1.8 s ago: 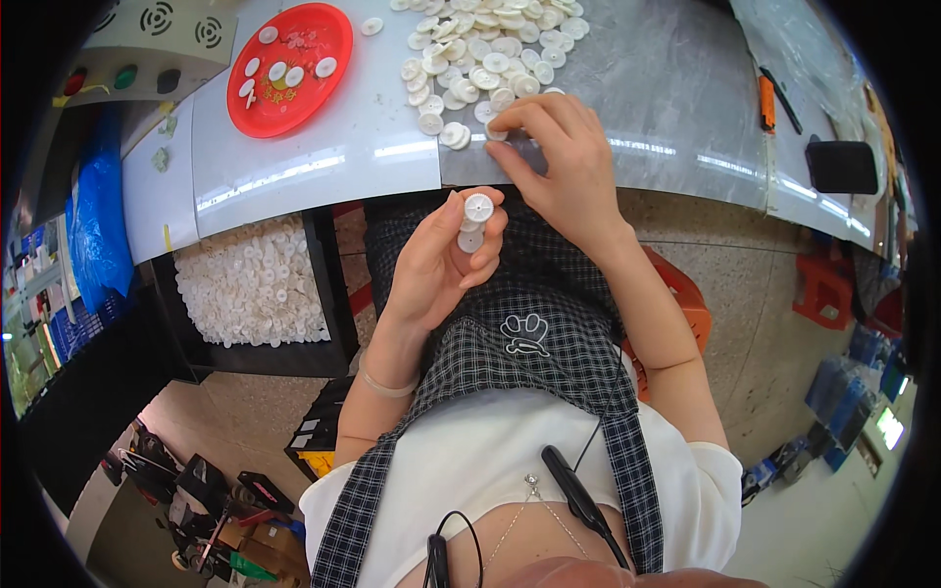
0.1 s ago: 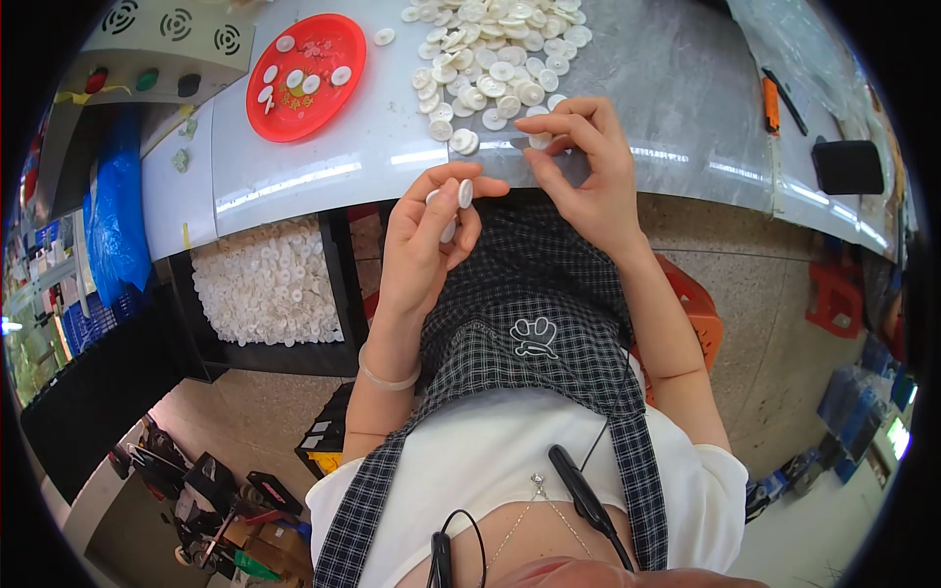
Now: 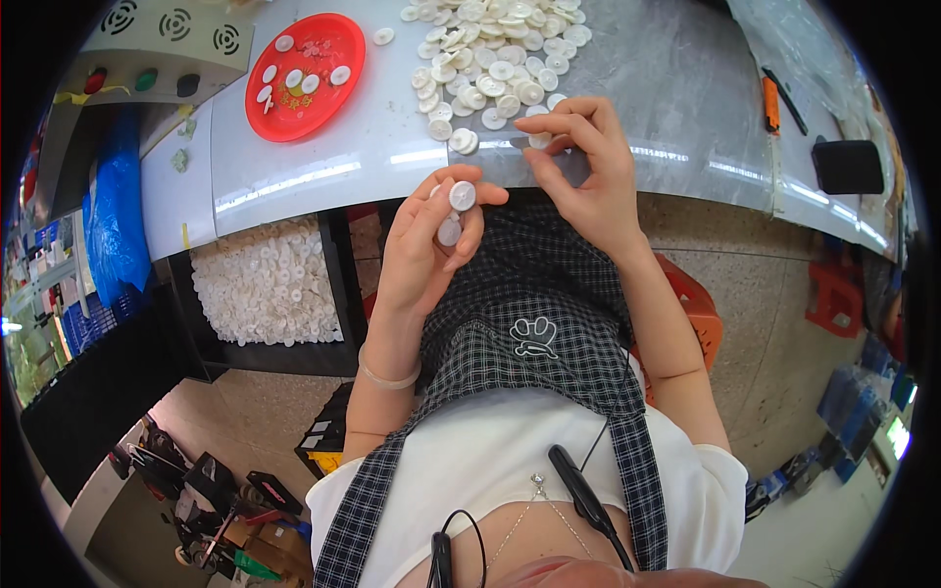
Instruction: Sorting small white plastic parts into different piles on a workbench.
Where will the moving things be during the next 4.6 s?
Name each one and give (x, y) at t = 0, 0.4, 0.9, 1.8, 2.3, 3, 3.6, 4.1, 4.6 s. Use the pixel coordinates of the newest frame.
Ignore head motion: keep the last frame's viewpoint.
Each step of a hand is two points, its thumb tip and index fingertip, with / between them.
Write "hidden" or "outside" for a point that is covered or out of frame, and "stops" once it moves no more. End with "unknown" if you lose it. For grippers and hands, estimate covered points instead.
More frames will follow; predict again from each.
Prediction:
bunch of white plastic discs: (448, 226) (423, 209) (300, 144) (439, 230) (456, 205) (468, 231) (503, 236) (492, 230) (479, 244)
white plastic disc: (462, 194) (429, 175) (365, 140) (261, 95) stops
white plastic disc: (540, 140) (540, 138) (525, 151) (433, 204) hidden hidden hidden hidden hidden
white plastic disc: hidden hidden hidden (512, 154) (525, 152) (468, 196) hidden hidden hidden
white plastic disc: hidden hidden hidden (536, 113) (536, 113) (552, 144) (521, 203) (498, 197) hidden
left hand: (444, 181)/(479, 171) (409, 167)/(442, 147) (279, 105)/(302, 89) (392, 193)/(457, 197) (486, 196)/(487, 178) (446, 180)/(506, 201) (483, 192)/(549, 203) (474, 195)/(518, 183) (475, 180)/(494, 228)
right hand: (536, 155)/(523, 127) (537, 153)/(524, 125) (525, 169)/(516, 131) (514, 169)/(506, 149) (532, 164)/(530, 134) (553, 161)/(551, 118) (530, 229)/(562, 129) (557, 146)/(553, 127) (559, 200)/(559, 175)

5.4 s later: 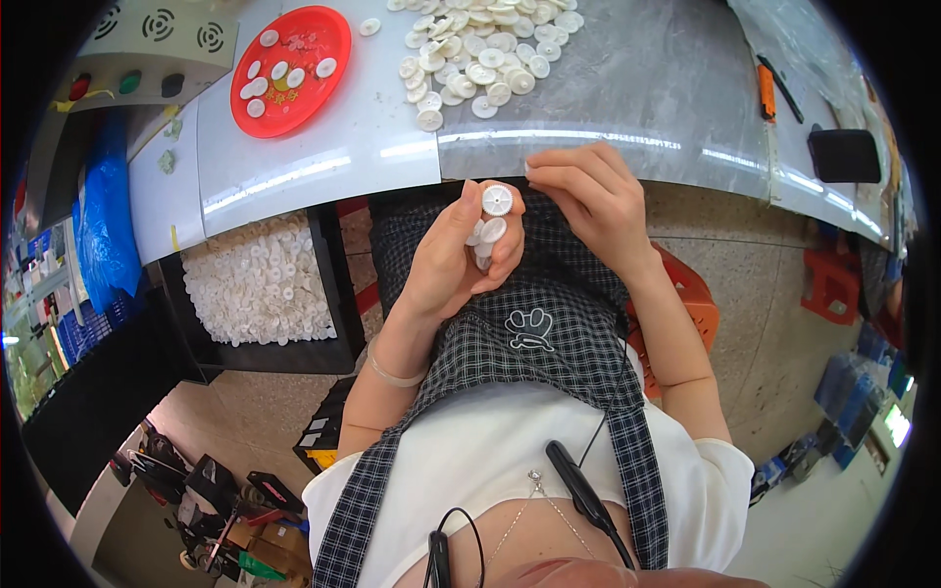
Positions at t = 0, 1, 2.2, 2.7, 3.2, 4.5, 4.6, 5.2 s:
bunch of white plastic discs: (487, 235) (466, 224) (298, 138) (437, 215) (435, 239) (457, 226) (456, 222) (501, 249)
white plastic disc: (529, 166) (476, 201) (284, 91) (271, 84) stops
white plastic disc: hidden hidden (522, 115) (443, 176) (439, 201) hidden hidden hidden
white plastic disc: hidden hidden (411, 101) (411, 101) (447, 145) (490, 222) (487, 215) hidden
left hand: (459, 178)/(523, 214) (448, 185)/(508, 200) (270, 95)/(295, 78) (411, 165)/(480, 175) (401, 194)/(474, 212) (496, 246)/(496, 199) (496, 242)/(499, 199) (487, 189)/(514, 214)
right hand: (544, 188)/(540, 169) (492, 178)/(481, 152) (534, 126)/(529, 110) (461, 155)/(445, 130) (472, 173)/(462, 157) (585, 139)/(587, 124) (579, 144)/(582, 127) (562, 156)/(569, 140)

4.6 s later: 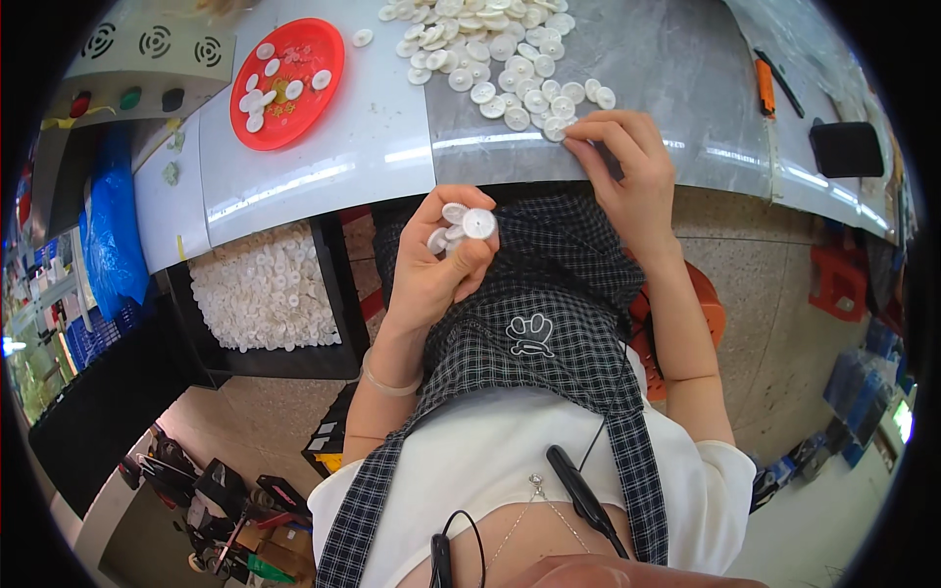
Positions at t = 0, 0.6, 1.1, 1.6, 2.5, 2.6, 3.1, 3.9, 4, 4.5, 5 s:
bunch of white plastic discs: (450, 231) (495, 256) (465, 234) (473, 239) (481, 245) (483, 245) (499, 248) (489, 240) (491, 241) (495, 253) (489, 247)
white plastic disc: (569, 126) (560, 135) (498, 217) hidden hidden hidden hidden hidden hidden hidden hidden
white plastic disc: hidden hidden (560, 130) (473, 206) hidden hidden hidden hidden hidden hidden hidden
white plastic disc: hidden hidden hidden (533, 146) (492, 211) (495, 212) hidden hidden hidden hidden hidden
white plastic disc: hidden hidden hidden hidden (539, 172) (541, 171) (512, 213) hidden hidden hidden hidden
white plastic disc: hidden hidden hidden hidden (537, 143) (537, 143) (537, 143) (539, 189) (542, 196) (509, 220) (498, 212)
white plastic disc: hidden hidden hidden hidden (515, 116) (515, 116) (515, 116) (515, 116) (515, 116) (515, 116) (536, 142)
left hand: (488, 249)/(492, 206) (479, 196)/(508, 221) (485, 234)/(518, 194) (460, 209)/(495, 192) (456, 189)/(522, 202) (461, 192)/(521, 202) (480, 191)/(543, 213) (463, 187)/(522, 208) (468, 188)/(523, 210) (478, 200)/(536, 214) (464, 202)/(521, 199)
right hand: (574, 147)/(575, 130) (556, 161)/(562, 144) (570, 148)/(573, 127) (542, 189)/(540, 167) (548, 194)/(549, 180) (551, 187)/(552, 177) (540, 183)/(533, 154) (548, 187)/(550, 172) (546, 188)/(549, 171) (534, 161)/(523, 141) (540, 155)/(538, 139)

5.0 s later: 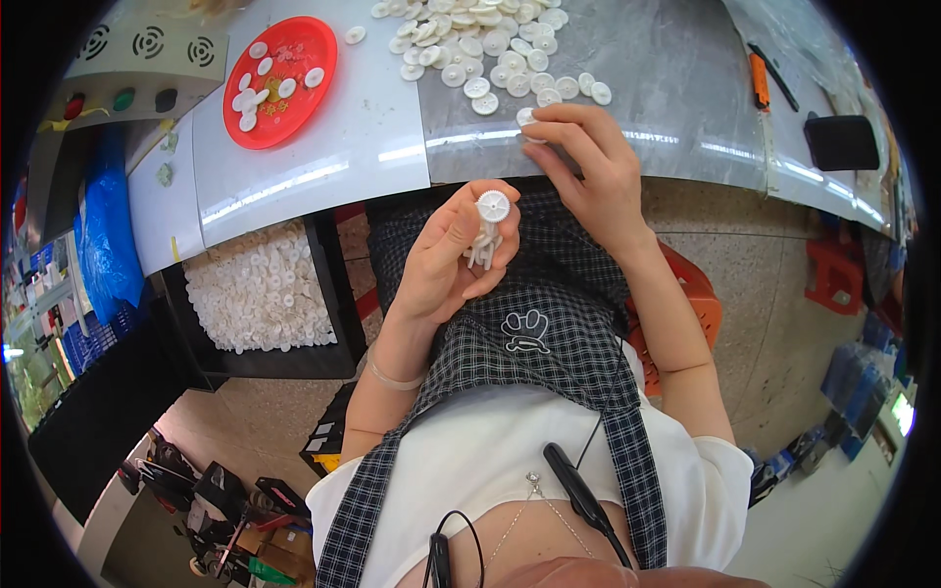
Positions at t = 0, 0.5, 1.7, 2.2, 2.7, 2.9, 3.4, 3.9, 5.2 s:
bunch of white plastic discs: (484, 243) (494, 242) (506, 240) (495, 240) (510, 240) (503, 237) (485, 223) (492, 225) hidden
white plastic disc: (529, 137) (507, 202) hidden hidden hidden hidden hidden hidden hidden
white plastic disc: (526, 118) (526, 118) (518, 211) (504, 208) hidden hidden hidden hidden hidden
white plastic disc: (548, 97) (548, 97) (548, 97) (531, 135) (521, 210) (510, 209) (505, 212) (513, 217) hidden
white plastic disc: hidden hidden hidden (525, 114) (525, 114) (525, 114) (523, 126) (523, 124) (467, 213)
left hand: (458, 198)/(515, 194) (478, 198)/(522, 188) (488, 198)/(532, 199) (463, 191)/(527, 199) (486, 190)/(540, 198) (478, 193)/(533, 203) (531, 230)/(524, 206) (539, 232)/(524, 216) (467, 232)/(478, 189)
right hand: (534, 151)/(531, 134) (517, 224)/(547, 144) (531, 195)/(535, 165) (547, 142)/(539, 127) (535, 186)/(532, 145) (544, 146)/(538, 119) (537, 140)/(534, 127) (537, 138)/(534, 125) (546, 171)/(545, 146)

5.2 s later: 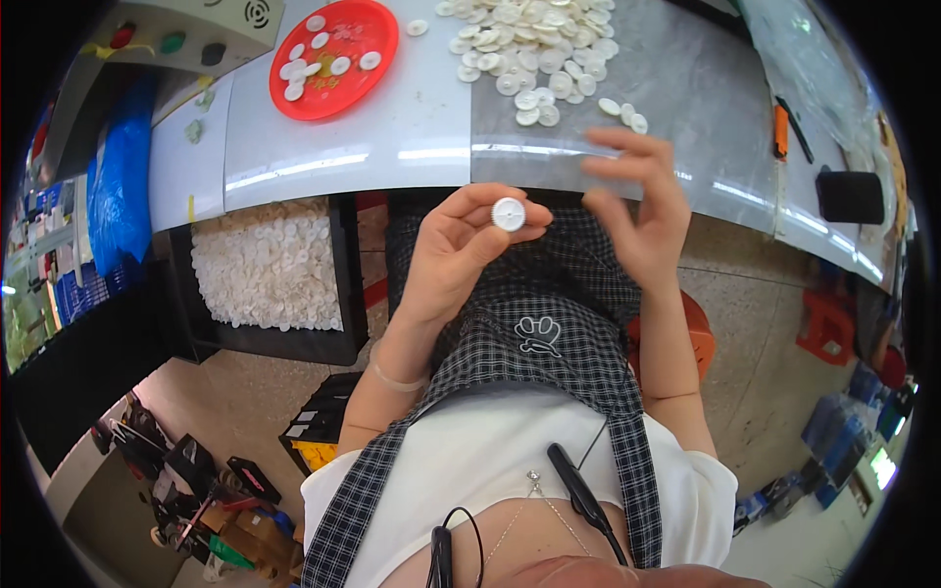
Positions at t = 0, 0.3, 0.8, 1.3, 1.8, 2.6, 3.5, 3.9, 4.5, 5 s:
second bunch of white plastic discs: hidden hidden hidden hidden (519, 206) (524, 220) (537, 229) (530, 233) (521, 246) (501, 242)
white plastic disc: (609, 106) (612, 124) (551, 191) (526, 196) hidden hidden hidden hidden hidden hidden
white plastic disc: (628, 113) (611, 139) (574, 196) (548, 201) (572, 208) (532, 203) hidden hidden hidden hidden
white plastic disc: hidden hidden hidden hidden hidden hidden hidden (619, 171) (533, 222) (508, 216)
left hand: (506, 232)/(519, 194) (509, 242)/(530, 205) (514, 208)/(530, 182) (499, 190)/(525, 187) (501, 183)/(542, 190) (500, 192)/(539, 205) (533, 203)/(567, 198) (524, 209)/(561, 208) (500, 207)/(553, 219) (475, 203)/(531, 209)
right hand: (584, 188)/(589, 165) (618, 146)/(621, 129) (562, 206)/(578, 159) (536, 218)/(546, 167) (558, 255)/(584, 169) (568, 127)/(568, 92) (561, 225)/(584, 163) (607, 176)/(610, 155) (539, 188)/(538, 161) (544, 172)/(548, 156)

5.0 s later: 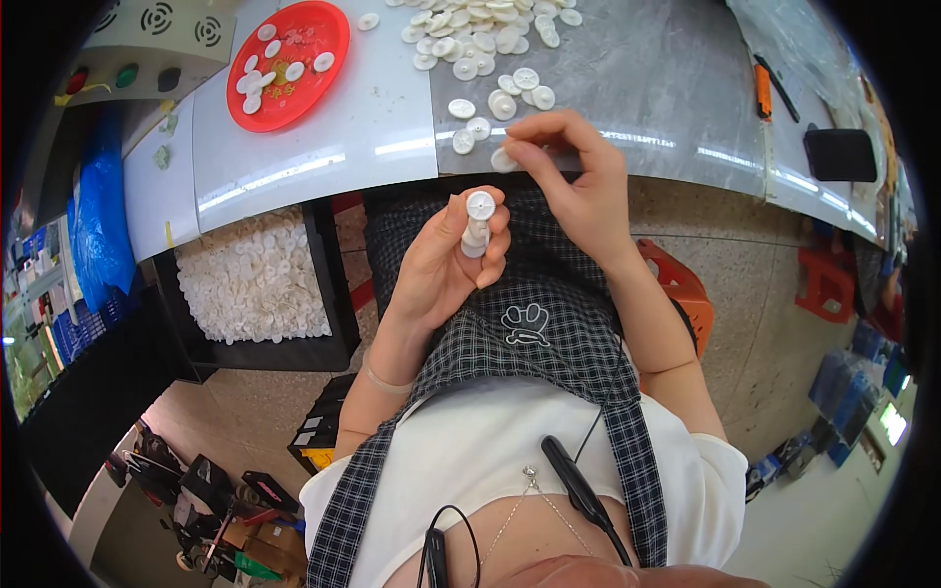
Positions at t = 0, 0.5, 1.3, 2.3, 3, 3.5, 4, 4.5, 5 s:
second bunch of white plastic discs: (475, 232) (470, 233) (468, 231) (467, 229) (460, 239) (407, 229) (414, 229) (471, 240) (462, 231)
white plastic disc: (504, 159) (469, 205) (466, 206) hidden hidden hidden hidden hidden hidden
white plastic disc: (463, 141) (458, 143) (500, 169) (471, 201) hidden hidden hidden hidden hidden
white plastic disc: (478, 128) (478, 128) (478, 128) (485, 144) (467, 190) (434, 200) (442, 200) hidden hidden
white plastic disc: (462, 107) (462, 107) (462, 107) (462, 107) (462, 107) (445, 119) (492, 173) (481, 199) hidden
left hand: (443, 194)/(503, 194) (434, 194)/(491, 194) (431, 195)/(487, 196) (444, 209)/(485, 181) (436, 184)/(482, 183) (433, 219)/(434, 176) (434, 218)/(446, 175) (445, 192)/(504, 190) (433, 186)/(475, 201)
right hand: (513, 154)/(515, 136) (484, 161)/(470, 143) (504, 191)/(501, 149) (495, 154)/(491, 139) (486, 206)/(478, 150) (466, 140)/(457, 125) (498, 197)/(501, 153) (511, 183)/(504, 132) (504, 143)/(499, 119)

